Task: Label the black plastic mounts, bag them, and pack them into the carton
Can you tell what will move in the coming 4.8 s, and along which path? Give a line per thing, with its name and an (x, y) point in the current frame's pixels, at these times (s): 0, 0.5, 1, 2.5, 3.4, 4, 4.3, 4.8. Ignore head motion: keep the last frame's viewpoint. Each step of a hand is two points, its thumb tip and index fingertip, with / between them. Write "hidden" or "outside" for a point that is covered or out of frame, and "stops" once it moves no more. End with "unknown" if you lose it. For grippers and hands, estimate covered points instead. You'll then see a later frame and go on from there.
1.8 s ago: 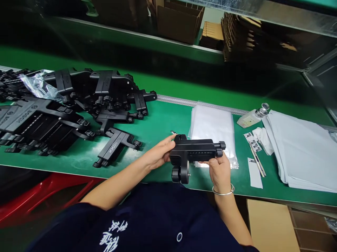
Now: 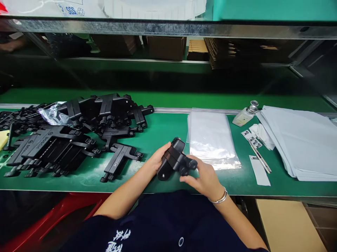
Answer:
black plastic mount: (175, 160) (184, 177) (182, 176) (171, 166) stops
small barcode label: hidden (190, 145) (190, 148) (175, 166) stops
left hand: (173, 142)/(179, 142) (184, 171)/(188, 153) (184, 171)/(187, 156) (172, 177)/(171, 157) (170, 178)/(171, 162) (168, 181)/(175, 170) (173, 182)/(180, 168) (151, 168)/(156, 158)
right hand: (183, 181)/(186, 160) (198, 143)/(196, 145) (195, 142)/(195, 144) (180, 162)/(182, 167) (180, 163)/(181, 166) (183, 164)/(181, 153) (182, 167)/(178, 154) (180, 168)/(176, 156)

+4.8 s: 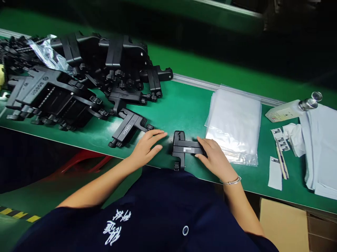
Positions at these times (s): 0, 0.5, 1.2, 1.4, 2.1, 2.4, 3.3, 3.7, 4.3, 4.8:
black plastic mount: (186, 148) (236, 156) (248, 167) (244, 165) (233, 153) (215, 151) (207, 147) (213, 139) (209, 140) (203, 141)
small barcode label: (187, 150) hidden hidden hidden hidden hidden (210, 148) (217, 142) hidden hidden
clear plastic bag: (235, 125) (235, 123) (169, 115) (178, 113) (177, 107) (178, 114) (183, 119) (200, 123) (208, 165) (202, 132)
left hand: (164, 146)/(169, 135) (223, 132)/(224, 129) (186, 154)/(188, 148) (189, 149)/(195, 136) (188, 130)/(187, 131) (179, 137)/(179, 139) (187, 146)/(186, 149) (197, 152)/(195, 155) (208, 162)/(224, 162) (199, 144)/(199, 118)
right hand: (194, 153)/(192, 139) (232, 166)/(246, 159) (251, 175)/(268, 170) (246, 173)/(264, 168) (235, 170)/(227, 155) (225, 165)/(213, 159) (214, 159)/(217, 149) (216, 150)/(221, 143) unknown

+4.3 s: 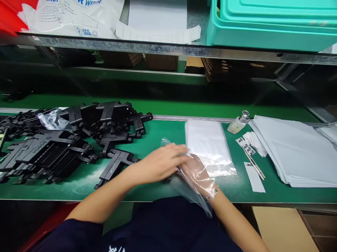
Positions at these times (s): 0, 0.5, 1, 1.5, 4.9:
black plastic mount: (184, 157) (178, 158) (194, 174) outside hidden
clear plastic bag: (187, 178) (179, 152) (196, 178) outside hidden
left hand: (180, 172)/(193, 169) (176, 161)/(173, 142) (194, 177)/(196, 158) unknown

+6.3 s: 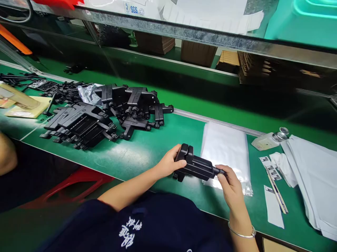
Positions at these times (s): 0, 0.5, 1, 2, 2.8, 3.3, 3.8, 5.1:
black plastic mount: (194, 166) (195, 189) (191, 194) (190, 171) (189, 173) (187, 168) (191, 172) (194, 178)
left hand: (188, 161)/(187, 152) (193, 175)/(190, 173) (189, 183)/(190, 178) (184, 161)/(185, 153) (179, 155)/(182, 157) (175, 157)/(179, 154) (177, 153)/(182, 151) (180, 153)/(184, 150)
right hand: (219, 173)/(216, 167) (189, 166)/(190, 163) (192, 171)/(193, 170) (204, 184)/(200, 178) (201, 188)/(201, 176) (213, 176)/(206, 172) (198, 185)/(205, 166) (201, 189)/(207, 174)

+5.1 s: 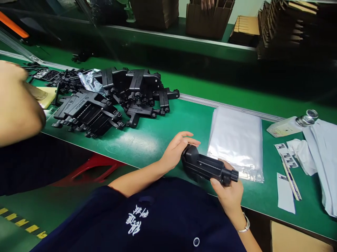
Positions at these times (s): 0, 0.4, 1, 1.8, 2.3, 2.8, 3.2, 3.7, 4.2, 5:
black plastic mount: (203, 166) (203, 163) (204, 153) (212, 162) (196, 152) (205, 160) (204, 164) (201, 155) (204, 165) (197, 157)
left hand: (187, 140)/(191, 137) (186, 134)/(194, 136) (201, 159)/(198, 142) (209, 175)/(209, 144) (191, 146)/(191, 139) (189, 168)/(193, 145) (194, 172)/(198, 152) (190, 156)/(191, 141) (190, 169)/(194, 149) (190, 145)/(191, 141)
right hand: (210, 176)/(216, 162) (211, 175)/(217, 160) (232, 160)/(220, 156) (214, 156)/(210, 157) (222, 161)/(218, 154) (212, 171)/(215, 154) (211, 172)/(211, 151) (230, 174)/(230, 153) (222, 174)/(229, 159) (226, 169)/(224, 160)

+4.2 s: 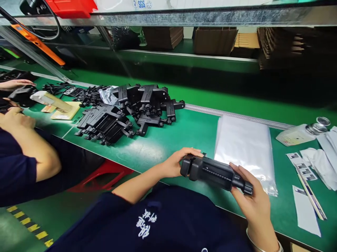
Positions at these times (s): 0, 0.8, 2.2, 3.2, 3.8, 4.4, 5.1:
black plastic mount: (211, 173) (203, 165) (204, 163) (205, 159) (204, 157) (210, 158) (201, 150)
left hand: (196, 177)/(200, 156) (195, 153)/(197, 148) (199, 158)/(197, 149) (194, 146)/(198, 144) (193, 143)/(198, 147) (198, 147)/(201, 145) (188, 134)/(195, 142)
right hand: (229, 183)/(236, 167) (233, 178)/(231, 169) (234, 169)/(227, 166) (228, 165)/(225, 170) (225, 161)/(224, 159) (233, 160)/(229, 161) (205, 169)/(206, 159)

